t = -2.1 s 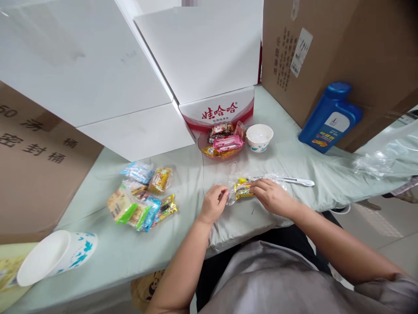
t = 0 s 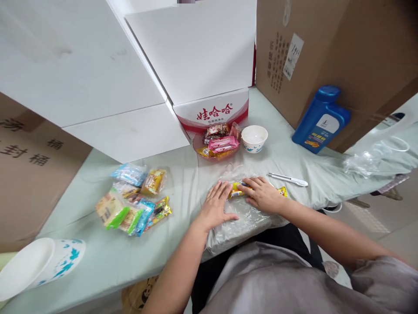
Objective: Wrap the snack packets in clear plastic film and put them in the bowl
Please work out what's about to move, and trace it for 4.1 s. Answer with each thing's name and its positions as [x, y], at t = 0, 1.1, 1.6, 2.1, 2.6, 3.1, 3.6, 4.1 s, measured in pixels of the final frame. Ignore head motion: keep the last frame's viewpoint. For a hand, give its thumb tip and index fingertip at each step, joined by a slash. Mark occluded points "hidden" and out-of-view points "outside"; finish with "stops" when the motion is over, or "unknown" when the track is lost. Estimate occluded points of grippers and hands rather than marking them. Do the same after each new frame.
yellow stick snack packets: [251, 189] [248, 125] [209, 136] [208, 140] stops
clear plastic film sheet: [245, 208] [252, 196] [247, 199] [235, 204] [234, 198] [239, 204] [233, 196] [234, 190]
left hand: [237, 215]/[233, 185] [238, 213]/[230, 187] [225, 197]/[223, 187] [211, 188]/[207, 180] [215, 251]/[224, 232] [208, 228]/[211, 228] [204, 202]/[204, 205] [203, 187]/[203, 189]
right hand: [245, 200]/[237, 187] [257, 129]/[252, 119] [226, 136]/[221, 133] [260, 200]/[253, 189] [282, 221]/[270, 209] [279, 204]/[273, 206] [263, 188]/[262, 191] [263, 174]/[262, 175]

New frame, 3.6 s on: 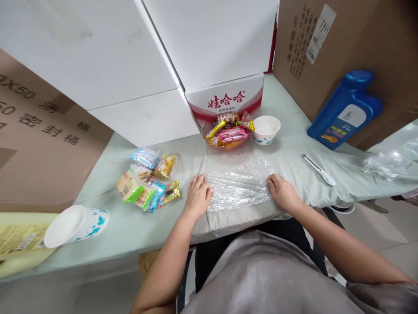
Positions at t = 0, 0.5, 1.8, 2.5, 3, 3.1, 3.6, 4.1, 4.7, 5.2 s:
clear plastic film sheet: [238, 186] [240, 181] [239, 179] [244, 198] [245, 193] [246, 193] [247, 190] [249, 201] [244, 193] [242, 192]
left hand: [210, 189]/[210, 192] [210, 176]/[210, 177] [243, 198]/[236, 176] [219, 225]/[223, 216] [213, 205]/[215, 207] [213, 198]/[215, 198] [214, 189]/[215, 185] [246, 204]/[247, 191] [252, 220]/[254, 202] [255, 224]/[255, 201]
right hand: [269, 181]/[268, 184] [271, 167]/[270, 168] [247, 191]/[245, 172] [289, 210]/[283, 209] [285, 187]/[280, 187] [282, 184]/[277, 182] [277, 182]/[279, 174] [274, 215]/[267, 207] [241, 176]/[238, 180] [244, 175]/[241, 170]

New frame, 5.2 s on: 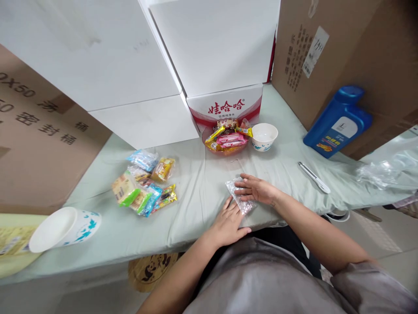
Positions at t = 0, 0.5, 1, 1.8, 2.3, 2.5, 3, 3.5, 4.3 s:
clear plastic film sheet: [240, 197] [235, 193] [236, 197] [237, 195] [235, 188] [234, 186] [232, 186] [262, 136] [265, 134]
left hand: [251, 231]/[252, 207] [235, 217]/[236, 199] [227, 190]/[234, 193] [234, 194]/[238, 187] [227, 190]/[234, 180] [229, 187]/[231, 185] [216, 184]/[220, 178] [223, 186]/[227, 184] [202, 167]/[199, 159]
right hand: [241, 180]/[239, 175] [242, 182]/[239, 174] [238, 207]/[234, 185] [241, 209]/[236, 209] [236, 180]/[236, 180] [237, 179]/[237, 179] [234, 191]/[229, 192] [254, 135]/[258, 139] [290, 173]/[296, 165]

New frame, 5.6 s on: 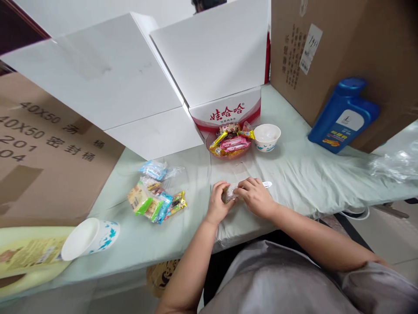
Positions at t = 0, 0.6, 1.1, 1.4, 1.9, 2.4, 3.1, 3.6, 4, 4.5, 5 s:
golden cake snack packet: [231, 193] [238, 191] [240, 183] [243, 178] [238, 181] [239, 190] [215, 152] [228, 150] stops
clear plastic film sheet: [231, 193] [236, 191] [238, 184] [243, 178] [234, 184] [236, 203] [234, 203] [236, 202] [236, 202] [236, 199] [238, 195]
left hand: [236, 197]/[230, 186] [222, 188]/[223, 188] [211, 187]/[207, 183] [219, 188]/[218, 179] [209, 196]/[211, 194] [233, 220]/[245, 220] [214, 160]/[212, 144] [224, 154]/[220, 141] [221, 200]/[220, 189] [220, 238]/[227, 240] [208, 199]/[205, 194]
right hand: [241, 194]/[235, 193] [252, 191]/[251, 182] [265, 176]/[263, 176] [277, 178]/[273, 164] [256, 187]/[256, 188] [258, 199]/[262, 202] [251, 203]/[251, 183] [251, 201]/[251, 183] [251, 202]/[251, 183] [275, 231]/[262, 210] [268, 189]/[266, 189]

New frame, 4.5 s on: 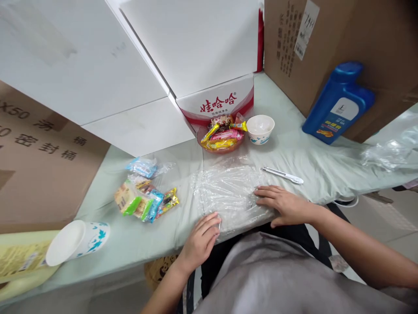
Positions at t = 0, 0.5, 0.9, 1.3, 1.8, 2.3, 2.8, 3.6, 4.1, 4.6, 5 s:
clear plastic film sheet: [230, 194] [231, 191] [229, 186] [231, 186] [230, 186] [231, 186] [233, 188] [235, 188] [243, 193] [234, 194] [234, 190]
left hand: [214, 233]/[221, 236] [200, 195]/[198, 190] [202, 183]/[199, 179] [230, 194]/[232, 183] [232, 196]/[232, 179] [215, 214]/[214, 201] [200, 208]/[205, 206] [206, 189]/[206, 188] [256, 218]/[251, 192] [258, 223]/[252, 198] [259, 223]/[252, 198]
right hand: [269, 224]/[255, 204] [261, 182]/[260, 183] [254, 174]/[253, 168] [255, 174]/[254, 167] [234, 198]/[233, 177] [257, 206]/[251, 191] [268, 192]/[264, 193] [263, 183]/[265, 176] [271, 198]/[270, 191] [219, 190]/[217, 184] [234, 177]/[232, 176]

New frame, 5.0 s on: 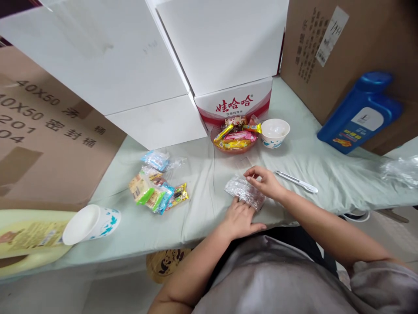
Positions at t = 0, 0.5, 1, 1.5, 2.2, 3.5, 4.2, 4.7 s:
clear plastic film sheet: [244, 191] [239, 191] [237, 195] [237, 197] [232, 188] [238, 199] [236, 191] [240, 191]
left hand: [267, 227]/[261, 201] [267, 227]/[258, 205] [246, 227]/[245, 206] [241, 225]/[242, 213] [232, 198]/[235, 189] [234, 201]/[238, 196] [235, 200]/[238, 200] [231, 200]/[239, 196]
right hand: [246, 178]/[244, 177] [237, 192]/[232, 191] [238, 192]/[231, 190] [242, 186]/[236, 195] [241, 220]/[232, 203] [246, 214]/[242, 214] [237, 183]/[239, 182] [242, 175]/[241, 175]

